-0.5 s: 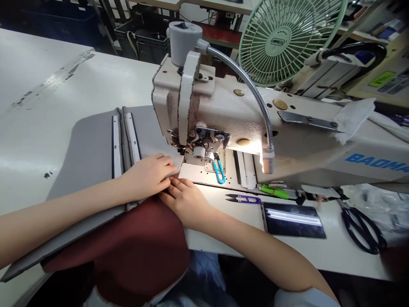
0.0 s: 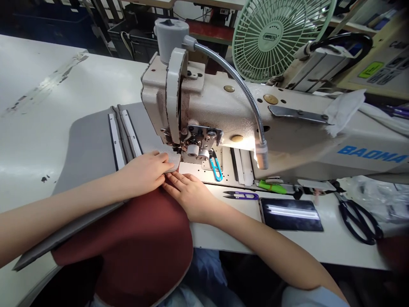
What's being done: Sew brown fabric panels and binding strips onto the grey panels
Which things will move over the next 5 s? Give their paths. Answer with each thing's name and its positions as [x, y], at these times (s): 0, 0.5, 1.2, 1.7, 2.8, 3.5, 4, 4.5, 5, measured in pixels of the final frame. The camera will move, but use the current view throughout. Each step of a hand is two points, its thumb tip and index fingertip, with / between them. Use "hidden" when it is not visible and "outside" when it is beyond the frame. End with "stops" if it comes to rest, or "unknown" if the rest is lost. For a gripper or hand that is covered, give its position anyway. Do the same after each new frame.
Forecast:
grey fabric panel with white strips: [123, 160] [129, 154] [117, 150] [119, 144] [117, 139] [122, 145] [121, 136] [119, 139] [118, 134]
brown fabric panel: [141, 243] [131, 242] [121, 247] [109, 242] [114, 208] [121, 210] [121, 206] [121, 206] [127, 195]
left hand: [162, 173]/[169, 174] [160, 165]/[171, 167] [174, 161]/[177, 162] [138, 178]/[156, 169] [170, 166]/[173, 159] [160, 181]/[167, 172] [160, 177]/[175, 167] [161, 177]/[175, 165] [165, 164]/[177, 158]
right hand: [178, 204]/[163, 182] [176, 198]/[165, 175] [173, 183]/[169, 168] [166, 209]/[153, 185] [163, 198]/[152, 182] [151, 225]/[138, 209] [152, 225]/[138, 209] [152, 227]/[139, 209] [159, 210]/[144, 198]

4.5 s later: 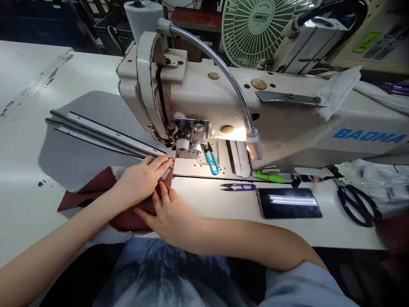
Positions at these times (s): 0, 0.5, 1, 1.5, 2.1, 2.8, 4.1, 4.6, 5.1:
grey fabric panel with white strips: [110, 138] [108, 134] [109, 133] [110, 134] [109, 137] [108, 130] [97, 119] [107, 109] [110, 102]
brown fabric panel: [118, 205] [123, 194] [123, 191] [124, 192] [125, 192] [124, 178] hidden hidden hidden
left hand: [156, 174]/[170, 162] [161, 161]/[172, 154] [162, 167]/[171, 159] [163, 168]/[172, 160] [163, 168]/[169, 163] [165, 156]/[169, 158] [157, 188]/[169, 181] [153, 174]/[165, 171] [160, 165]/[168, 166]
right hand: [151, 223]/[137, 207] [157, 207]/[141, 196] [157, 203]/[143, 191] [157, 203]/[142, 192] [158, 201]/[145, 192] [162, 191]/[145, 183] [156, 225]/[150, 201] [150, 207]/[150, 184] [160, 192]/[157, 174]

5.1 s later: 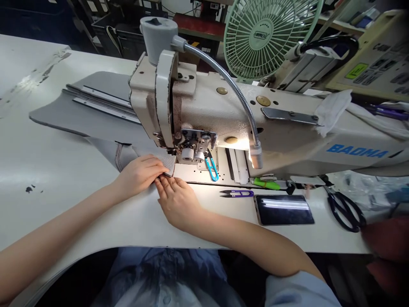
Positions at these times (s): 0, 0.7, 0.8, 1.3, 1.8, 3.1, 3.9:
grey fabric panel with white strips: [112, 107] [111, 98] [110, 95] [107, 94] [104, 92] [76, 148] [91, 179]
left hand: [160, 170]/[168, 172] [163, 158]/[169, 164] [163, 158]/[168, 163] [166, 162]/[171, 162] [169, 156]/[168, 158] outside/[17, 207] unknown
right hand: [159, 198]/[157, 180] [166, 183]/[162, 167] [167, 182]/[163, 167] [175, 174]/[173, 169] [174, 175]/[172, 168] [160, 176]/[144, 166] [156, 191]/[157, 191]

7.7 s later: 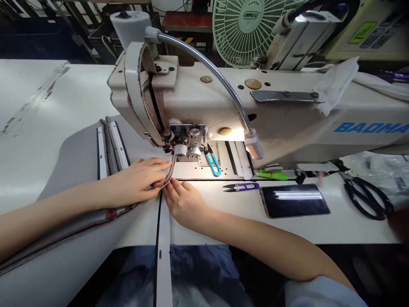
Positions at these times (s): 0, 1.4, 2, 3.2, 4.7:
grey fabric panel with white strips: [110, 172] [111, 167] [109, 166] [104, 157] [102, 152]
brown fabric panel: hidden hidden hidden [33, 260] [84, 246]
white binding strip with black edge: [164, 239] [165, 244] [162, 244] [163, 216] [167, 189]
left hand: [157, 186]/[149, 189] [166, 179]/[161, 182] [166, 178]/[162, 182] [166, 174]/[166, 174] [168, 172]/[173, 168]

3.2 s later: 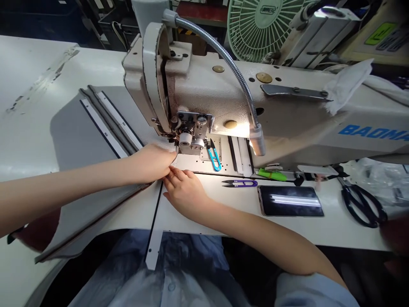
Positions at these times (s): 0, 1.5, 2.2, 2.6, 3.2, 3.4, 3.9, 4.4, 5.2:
grey fabric panel with white strips: [110, 141] [108, 136] [113, 132] [110, 119] [107, 109] [101, 103] [101, 91] [107, 91] [113, 85]
brown fabric panel: [40, 229] [87, 221] [109, 201] [88, 180] hidden hidden hidden hidden hidden
white binding strip with black edge: [162, 203] [168, 178] [171, 170] hidden hidden hidden hidden hidden hidden
left hand: [169, 164]/[168, 164] [170, 162]/[175, 159] [169, 169]/[175, 156] [168, 163]/[174, 158] [164, 170]/[171, 168] [165, 165]/[172, 162] [167, 164]/[170, 164] [168, 156]/[173, 159] [170, 152]/[174, 155]
right hand: [163, 191]/[163, 175] [164, 185]/[166, 170] [169, 186]/[168, 176] [170, 182]/[167, 174] [171, 183]/[169, 183] [171, 177]/[170, 178] [177, 172]/[171, 169] [178, 164]/[175, 160] [181, 162]/[172, 159]

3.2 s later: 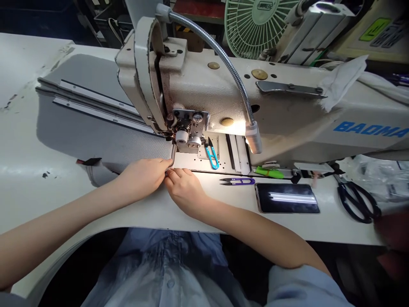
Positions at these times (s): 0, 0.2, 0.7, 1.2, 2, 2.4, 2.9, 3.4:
grey fabric panel with white strips: [102, 107] [96, 101] [95, 88] [102, 89] [108, 82] [106, 80] [109, 84] [71, 169]
left hand: [161, 168]/[168, 167] [163, 164]/[169, 161] [164, 162]/[168, 162] [165, 154]/[171, 157] [167, 151]/[172, 154] [166, 150]/[169, 155] [160, 137]/[161, 129] [32, 199]/[45, 185]
right hand: [169, 181]/[167, 182] [169, 175]/[168, 176] [175, 171]/[169, 167] [176, 162]/[173, 158] [178, 161]/[169, 158] [178, 161]/[168, 158] [177, 161]/[169, 160] [161, 165]/[153, 161]

